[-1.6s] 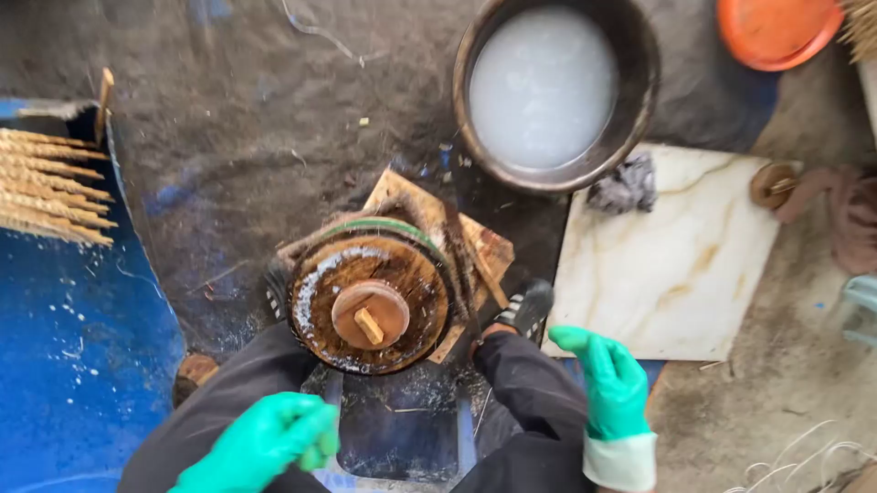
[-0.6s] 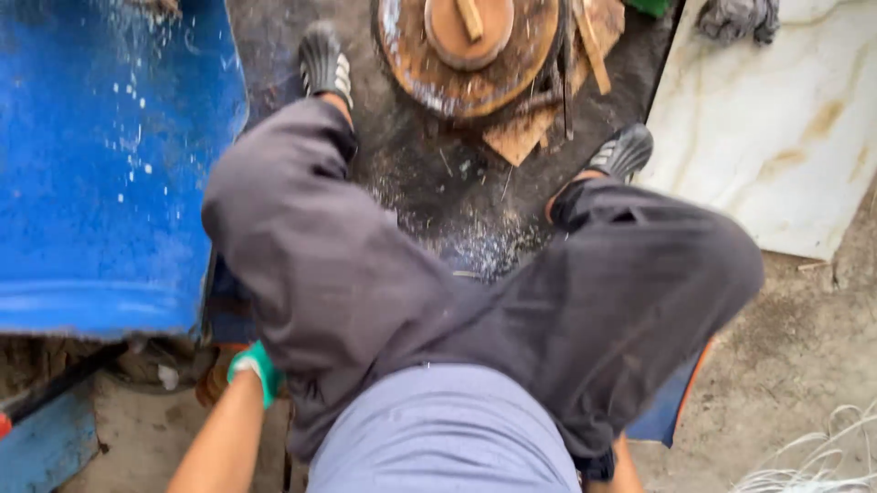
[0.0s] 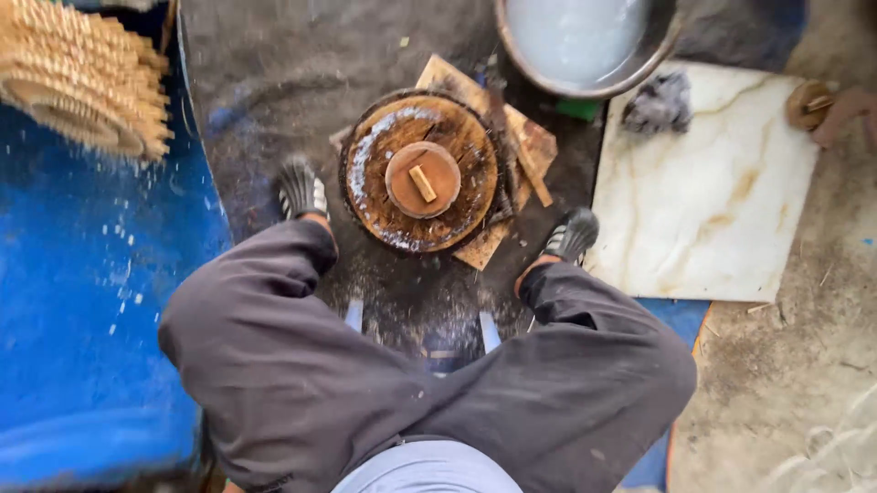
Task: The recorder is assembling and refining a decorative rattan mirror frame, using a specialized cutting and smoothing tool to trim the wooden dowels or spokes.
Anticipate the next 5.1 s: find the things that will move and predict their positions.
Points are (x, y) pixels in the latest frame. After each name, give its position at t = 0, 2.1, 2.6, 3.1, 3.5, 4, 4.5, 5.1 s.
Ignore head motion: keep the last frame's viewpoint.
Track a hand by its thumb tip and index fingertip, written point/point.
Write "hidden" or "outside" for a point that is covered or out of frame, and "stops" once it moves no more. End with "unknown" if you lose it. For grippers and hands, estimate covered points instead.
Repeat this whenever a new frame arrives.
round spoked rattan mirror frame: hidden (31, 81) (52, 195) (474, 23) (572, 64) (544, 39) (587, 101) (588, 109)
long dark metal blade tool: (502, 148) hidden hidden (625, 127) (693, 168) outside (720, 219) (727, 239)
left hand: (267, 319)/(274, 328) (52, 112)/(45, 111) (70, 272)/(49, 253) (365, 126)/(365, 93) (480, 117)/(489, 92) (469, 90)/(462, 60) (502, 114)/(494, 87) (495, 120)/(552, 95)

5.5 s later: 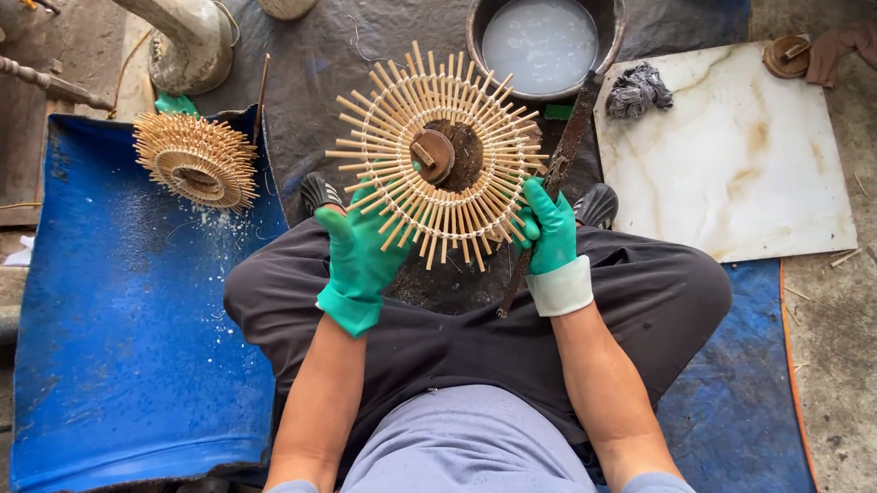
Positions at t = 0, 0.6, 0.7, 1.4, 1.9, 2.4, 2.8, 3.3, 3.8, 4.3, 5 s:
round spoked rattan mirror frame: (441, 155) (446, 156) (449, 151) (426, 107) (445, 112) (422, 125) (445, 126) (428, 114) (426, 114) (450, 114) (439, 116)
long dark metal blade tool: (551, 192) (573, 175) (574, 177) (517, 238) (498, 253) (503, 246) (497, 261) (499, 256) (501, 242) (509, 250) (509, 259)
left hand: (332, 211)/(390, 169) (408, 217)/(394, 186) (408, 214)/(397, 186) (382, 156)/(374, 135) (400, 163)/(391, 133) (373, 162)/(365, 144) (394, 171)/(377, 138) (386, 168)/(377, 145) (391, 167)/(381, 139) (405, 174)/(390, 135) (392, 173)/(380, 140)
right hand: (530, 184)/(523, 191) (536, 190)/(534, 179) (541, 187)/(536, 179) (508, 210)/(497, 180) (484, 228)/(469, 206) (497, 215)/(483, 192) (482, 230)/(464, 207) (484, 222)/(466, 201) (488, 217)/(472, 191) (492, 224)/(474, 199) (487, 231)/(470, 208)

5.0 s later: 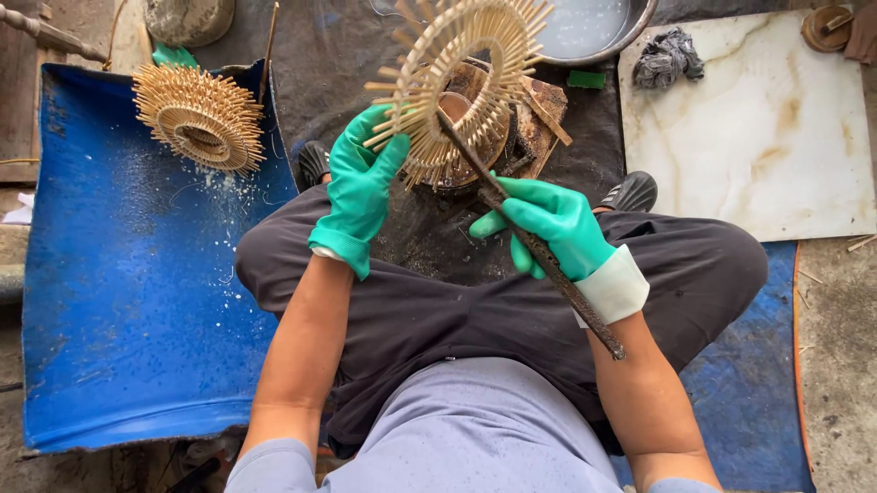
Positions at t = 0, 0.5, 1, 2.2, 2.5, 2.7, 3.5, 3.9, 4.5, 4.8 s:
round spoked rattan mirror frame: (460, 79) (447, 75) (453, 80) (463, 81) (447, 77) (446, 81) (445, 86) (418, 85) (435, 145) (420, 147)
long dark metal blade tool: (530, 234) (516, 230) (530, 217) (535, 228) (525, 207) (525, 223) (524, 223) (575, 228) (522, 142) (504, 131)
left hand: (408, 141)/(396, 105) (398, 135)/(383, 105) (402, 141)/(393, 115) (405, 141)/(391, 108) (400, 138)/(389, 115) (396, 134)/(385, 111) (395, 142)/(383, 118) (376, 145)/(361, 123) (407, 215)/(386, 168) (377, 178)/(359, 164)
right hand: (509, 204)/(490, 180) (501, 199)/(482, 174) (516, 188)/(496, 162) (512, 199)/(489, 177) (517, 182)/(497, 159) (510, 198)/(490, 173) (512, 201)/(491, 180) (545, 186)/(524, 161) (497, 152)/(502, 157) (482, 148)/(488, 150)

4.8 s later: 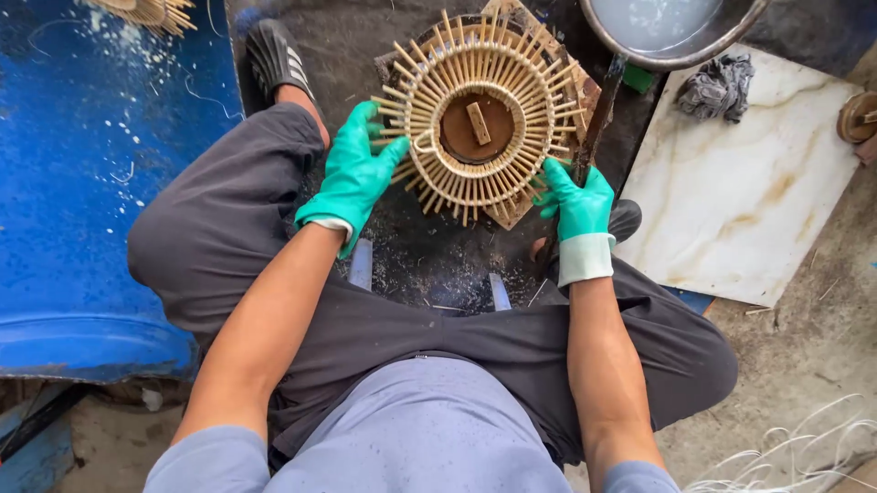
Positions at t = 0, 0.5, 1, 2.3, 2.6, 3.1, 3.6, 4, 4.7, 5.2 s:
long dark metal blade tool: (586, 153) (581, 147) (576, 158) (571, 160) (576, 152) (591, 158) (567, 126) (571, 183) (537, 246) (562, 265)
left hand: (404, 144)/(383, 105) (411, 129)/(394, 86) (483, 163)/(485, 120) (477, 157)/(493, 136) (479, 157)/(495, 137) (464, 156)/(480, 148) (471, 166)/(481, 158) (479, 167)/(481, 103) (479, 162)/(477, 112) (474, 161)/(480, 113)
right hand: (551, 164)/(554, 162) (550, 156)/(553, 159) (546, 164)/(548, 167) (531, 147)/(563, 152) (539, 135)/(552, 145) (559, 154)/(565, 162) (520, 141)/(563, 137) (568, 167)/(557, 175) (536, 225)/(540, 200) (566, 239)/(568, 215)

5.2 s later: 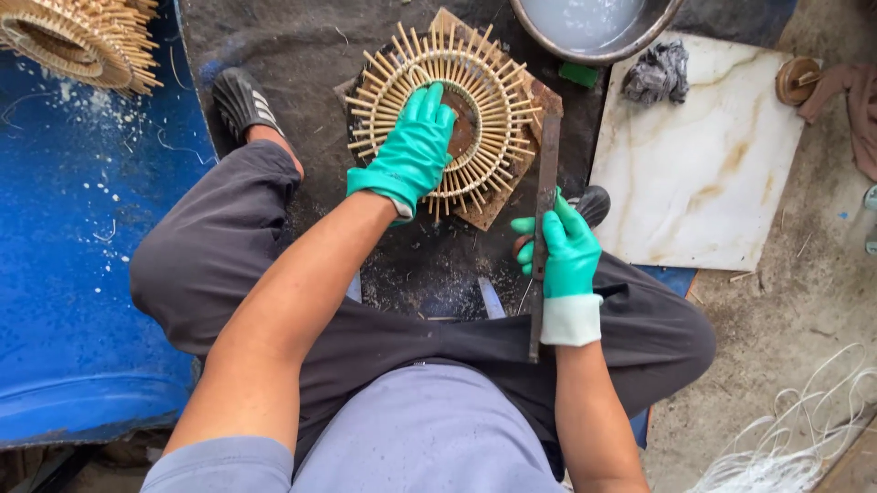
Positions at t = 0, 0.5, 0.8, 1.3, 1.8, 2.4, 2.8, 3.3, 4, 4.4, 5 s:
long dark metal blade tool: (543, 238) (537, 228) (519, 229) (529, 236) (543, 254) (535, 211) (519, 224) (538, 235) (545, 240) (661, 253) (593, 259)
right hand: (543, 213)/(542, 189) (542, 209)/(541, 182) (522, 205)/(520, 180) (539, 216)/(537, 191) (550, 222)/(545, 197) (543, 191)/(540, 165) (528, 196)/(522, 174) (546, 206)/(537, 185) (554, 205)/(547, 183) (573, 203)/(562, 182) (521, 201)/(520, 182)

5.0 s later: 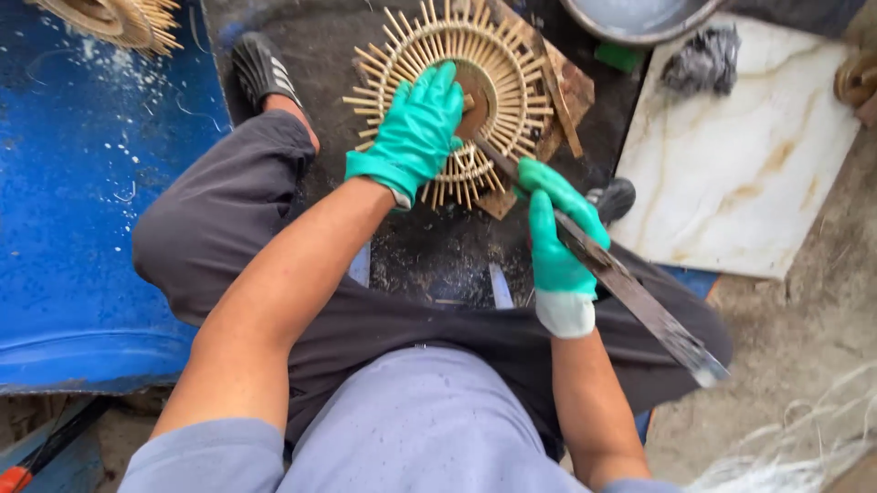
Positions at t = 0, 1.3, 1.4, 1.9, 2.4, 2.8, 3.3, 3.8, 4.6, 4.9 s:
round spoked rattan mirror frame: (448, 103) (447, 102) (446, 96) (457, 109) (455, 108) (453, 106) (457, 110) (452, 96) (465, 116) (458, 126)
long dark metal blade tool: (598, 257) (535, 243) (540, 248) (551, 235) (536, 223) (541, 254) (687, 227) (624, 233) (580, 162) (556, 147)
left hand: (456, 142)/(453, 83) (449, 138)/(457, 82) (448, 138)/(456, 82) (449, 130)/(455, 87) (450, 133)/(464, 85) (449, 130)/(467, 90) (459, 135)/(461, 81) (460, 143)/(463, 80) (407, 120)/(411, 92) (394, 113)/(398, 90)
right hand: (526, 192)/(525, 171) (540, 217)/(530, 192) (549, 223)/(539, 199) (557, 214)/(551, 186) (534, 202)/(526, 178) (551, 227)/(544, 203) (653, 237)/(655, 189) (549, 192)/(547, 169) (562, 148)/(570, 181) (547, 157)/(546, 164)

